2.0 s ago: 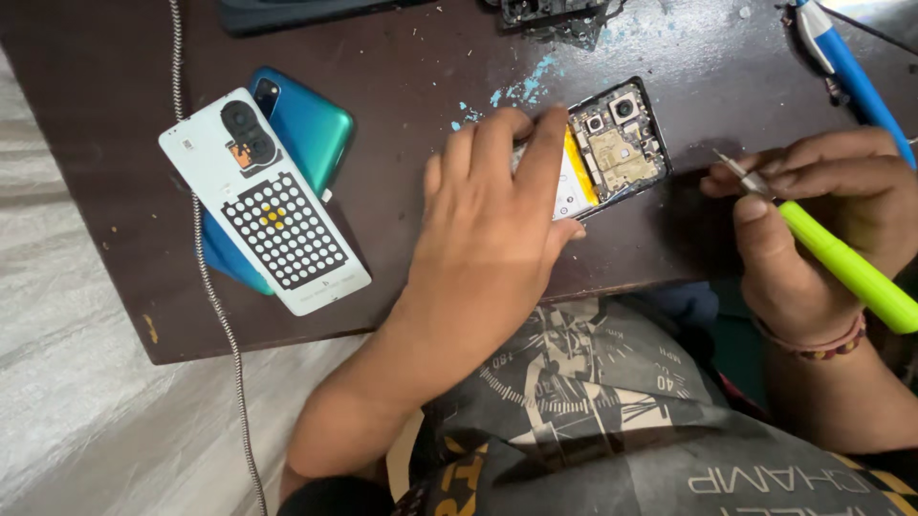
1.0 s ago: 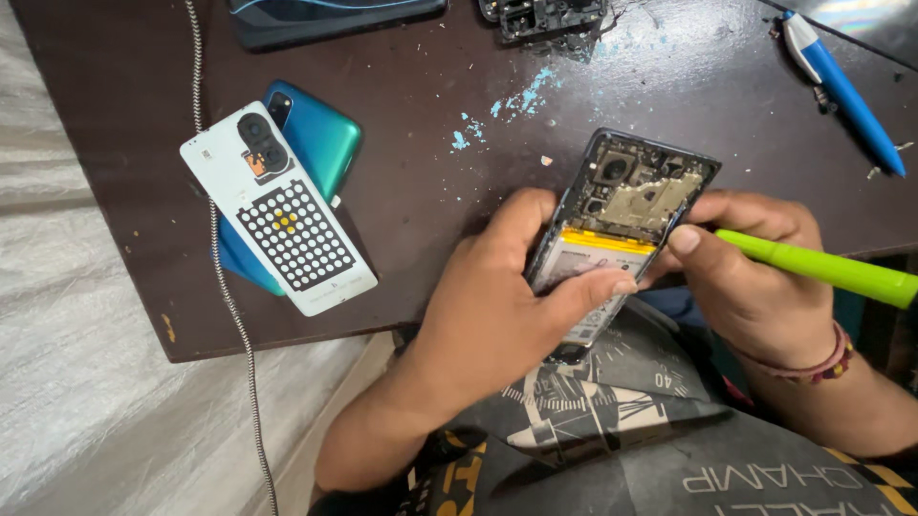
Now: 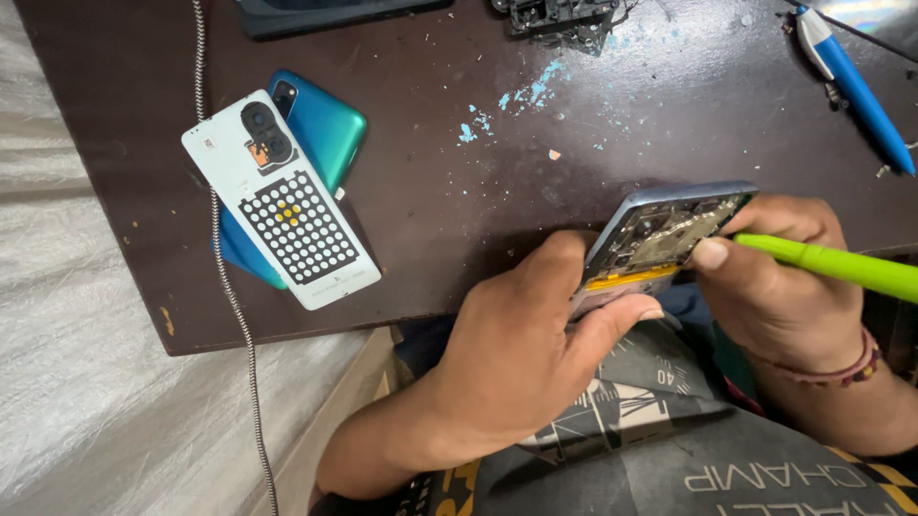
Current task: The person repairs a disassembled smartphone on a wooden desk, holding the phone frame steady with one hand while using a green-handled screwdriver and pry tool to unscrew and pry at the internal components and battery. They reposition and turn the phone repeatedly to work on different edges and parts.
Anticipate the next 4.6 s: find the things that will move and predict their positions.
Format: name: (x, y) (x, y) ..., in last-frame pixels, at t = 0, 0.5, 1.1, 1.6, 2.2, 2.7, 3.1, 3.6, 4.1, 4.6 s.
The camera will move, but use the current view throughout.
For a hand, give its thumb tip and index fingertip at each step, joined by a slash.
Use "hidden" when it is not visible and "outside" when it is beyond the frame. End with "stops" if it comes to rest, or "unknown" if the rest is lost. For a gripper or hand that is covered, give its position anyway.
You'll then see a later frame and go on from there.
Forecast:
opened smartphone with exposed battery: (638, 265) (611, 255) (608, 252) (613, 245) (605, 227) (604, 180) (590, 143) (589, 149) stops
green-handled screwdriver: (818, 259) (790, 260) (784, 252) (793, 246) (801, 227) (829, 168) (810, 151) (793, 160) (798, 164) (797, 156)
left hand: (650, 312)/(593, 261) (624, 302)/(571, 244) (624, 302)/(564, 244) (628, 293)/(570, 241) (621, 274)/(567, 216) (621, 217)/(576, 157) (603, 198)/(547, 112) (602, 198)/(551, 129) (603, 210)/(546, 150) (602, 210)/(548, 137)
right hand: (715, 249)/(697, 245) (698, 242)/(671, 256) (695, 241)/(677, 242) (702, 233)/(686, 234) (701, 210)/(675, 221) (718, 151)/(689, 161) (700, 132)/(673, 137) (697, 138)/(670, 140) (705, 134)/(676, 143) (686, 130)/(661, 129)

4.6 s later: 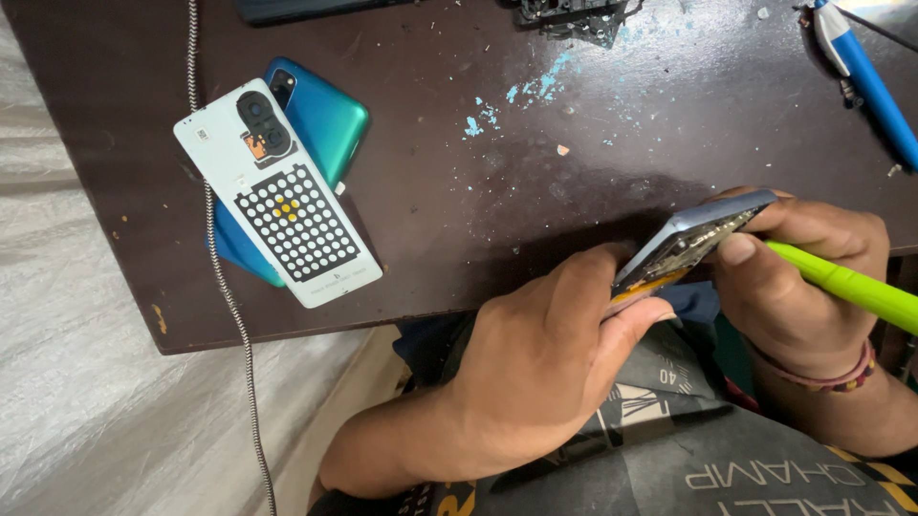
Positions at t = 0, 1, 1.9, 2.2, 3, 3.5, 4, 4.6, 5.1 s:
opened smartphone with exposed battery: (657, 275) (655, 257) (625, 183) (587, 92) outside outside outside outside outside
green-handled screwdriver: (836, 278) (847, 262) (880, 198) outside outside outside outside outside outside
left hand: (664, 322)/(616, 259) (662, 311)/(611, 244) (643, 237)/(591, 149) (610, 136)/(565, 5) outside outside outside outside outside
right hand: (733, 242)/(707, 232) (748, 223)/(711, 216) (760, 147)/(715, 162) (864, 44)/(815, 57) outside outside outside outside outside

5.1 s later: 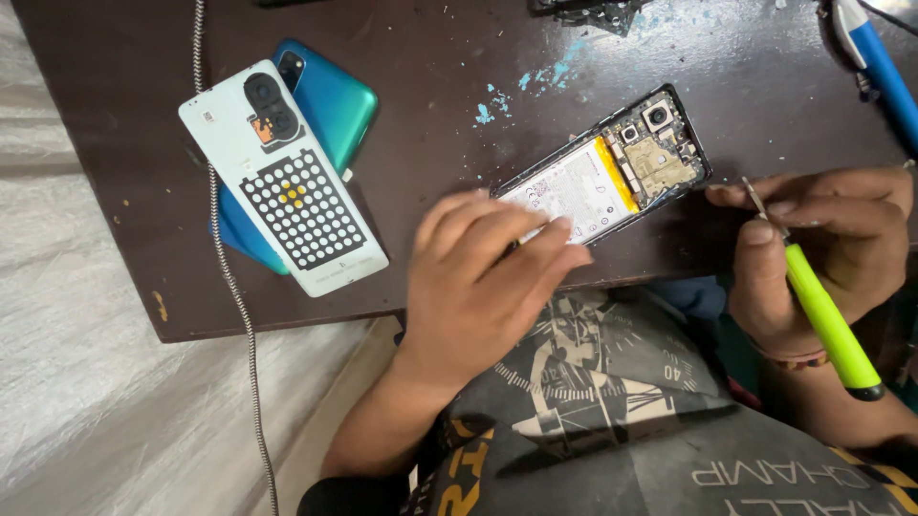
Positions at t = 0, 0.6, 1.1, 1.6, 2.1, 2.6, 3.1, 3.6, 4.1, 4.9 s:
opened smartphone with exposed battery: (595, 181) (610, 189) (579, 191) (540, 199) (428, 177) (522, 239) (547, 232) (521, 189) (481, 167) (499, 232)
green-handled screwdriver: (812, 294) (776, 300) (745, 295) (842, 308) (651, 339) (813, 56) (840, 100) (705, 237) (791, 258) (827, 287)
left hand: (582, 267)/(561, 230) (619, 234)/(615, 154) (589, 252)/(578, 171) (546, 268)/(508, 156) (389, 241)/(451, 178) (488, 294)/(526, 224) (512, 289)/(549, 225) (471, 245)/(544, 185) (481, 265)/(488, 166) (507, 298)/(517, 208)
right hand: (756, 218)/(792, 207) (732, 221)/(760, 221) (699, 221)/(731, 224) (803, 243)/(731, 230) (597, 377)/(531, 446) (841, 8)/outside outside/(796, 47) (695, 220)/(599, 275) (850, 209)/(761, 257) (771, 225)/(737, 205)

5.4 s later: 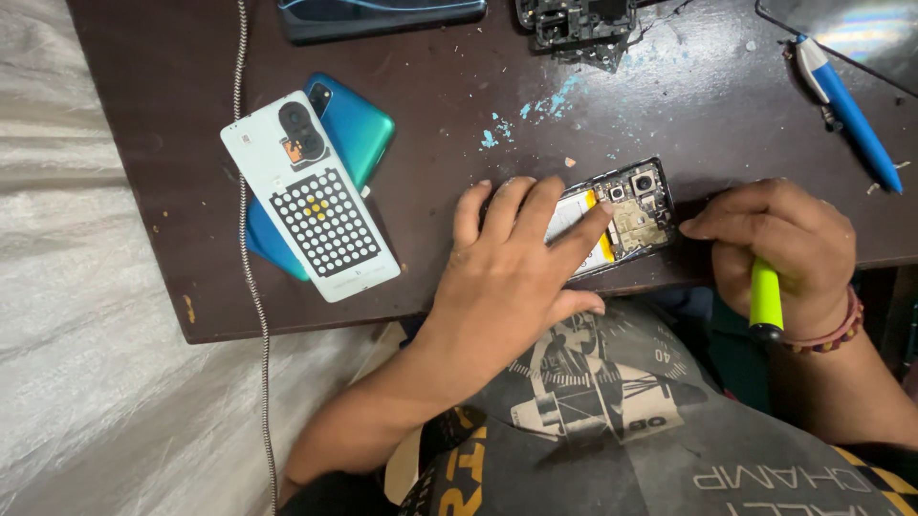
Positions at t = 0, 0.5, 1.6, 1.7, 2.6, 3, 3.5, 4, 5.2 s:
green-handled screwdriver: (765, 280) (770, 272) (778, 240) (756, 214) (827, 42) (772, 189) (816, 203) (751, 208) (752, 257)
black plastic motherboard cover: (582, 22) (582, 22) (582, 22) (582, 22) (659, 59) (632, 210) (675, 198) (633, 199) (633, 243)
left hand: (600, 312)/(607, 208) (606, 294)/(601, 204) (544, 237)/(529, 227) (560, 250)/(511, 257) (551, 231)/(519, 188) (637, 285)/(577, 161) (623, 282)/(584, 157) (609, 284)/(601, 194) (594, 251)/(583, 196)
right hand: (727, 218)/(697, 225) (731, 214)/(702, 217) (722, 188)/(724, 182) (689, 183)/(704, 159) (732, 83)/(726, 73) (680, 210)/(673, 221) (726, 213)/(720, 206) (684, 221)/(686, 198) (666, 280)/(670, 191)

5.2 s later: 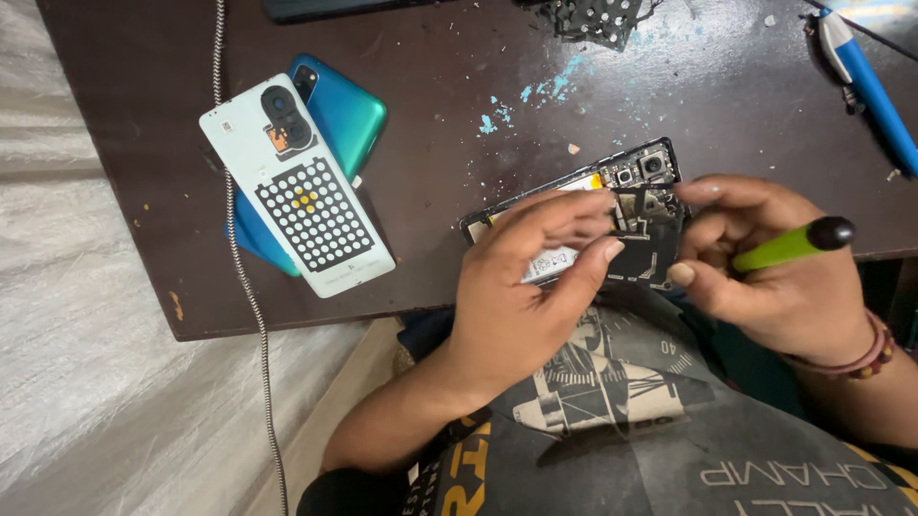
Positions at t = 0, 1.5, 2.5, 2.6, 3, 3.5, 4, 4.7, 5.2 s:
opened smartphone with exposed battery: (575, 215) (575, 215) (570, 216) (567, 218) (572, 219) (573, 220) (588, 220) (598, 234) (594, 239)
green-handled screwdriver: (767, 255) (750, 220) (705, 236) (703, 232) (756, 209) (746, 217) (765, 205) (729, 232) (724, 234)
black plastic motherboard cover: (647, 241) (640, 194) (635, 195) (633, 196) (646, 199) (647, 203) (654, 204) (662, 210) (656, 212)
left hand: (609, 251)/(599, 195) (624, 275)/(617, 195) (628, 272)/(623, 197) (623, 273)/(622, 198) (624, 267)/(631, 209) (608, 214)/(599, 161) (609, 188)/(601, 164) (608, 213)/(605, 180) (598, 218)/(605, 191)
right hand: (678, 278)/(684, 187) (699, 226)/(694, 173) (675, 253)/(673, 173) (678, 248)/(671, 174) (687, 214)/(698, 165) (681, 213)/(674, 185) (684, 210)/(675, 179) (654, 251)/(662, 196) (654, 254)/(651, 199)

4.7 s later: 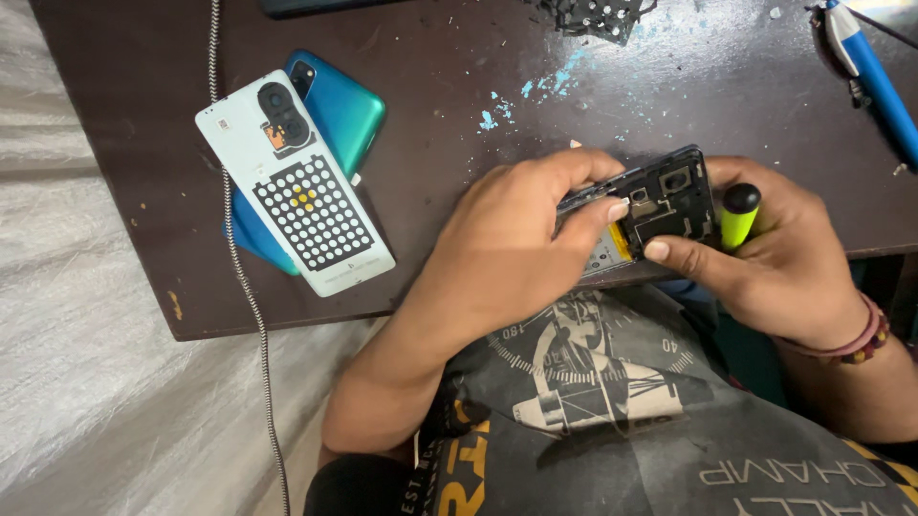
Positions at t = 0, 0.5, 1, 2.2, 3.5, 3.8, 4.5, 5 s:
opened smartphone with exposed battery: (602, 229) (599, 234) (606, 240) (591, 238) (584, 208) (581, 204) (574, 204) (570, 207)
green-handled screwdriver: (736, 226) (730, 229) (787, 178) (754, 198) (744, 178) (748, 195) (685, 215) (676, 228)
black plastic motherboard cover: (668, 205) (662, 207) (668, 218) (652, 209) (662, 190) (657, 186) (646, 185) (640, 186)
left hand: (614, 208)/(610, 174) (603, 213)/(610, 186) (627, 220)/(629, 191) (632, 210)/(616, 163) (631, 266)/(646, 185) (635, 266)/(646, 162) (620, 265)/(628, 153) (616, 251)/(612, 170)
right hand: (660, 247)/(668, 191) (659, 250)/(656, 194) (705, 186)/(697, 179) (662, 219)/(659, 194) (671, 209)/(715, 182) (667, 224)/(706, 150) (635, 244)/(686, 153) (634, 239)/(671, 176)

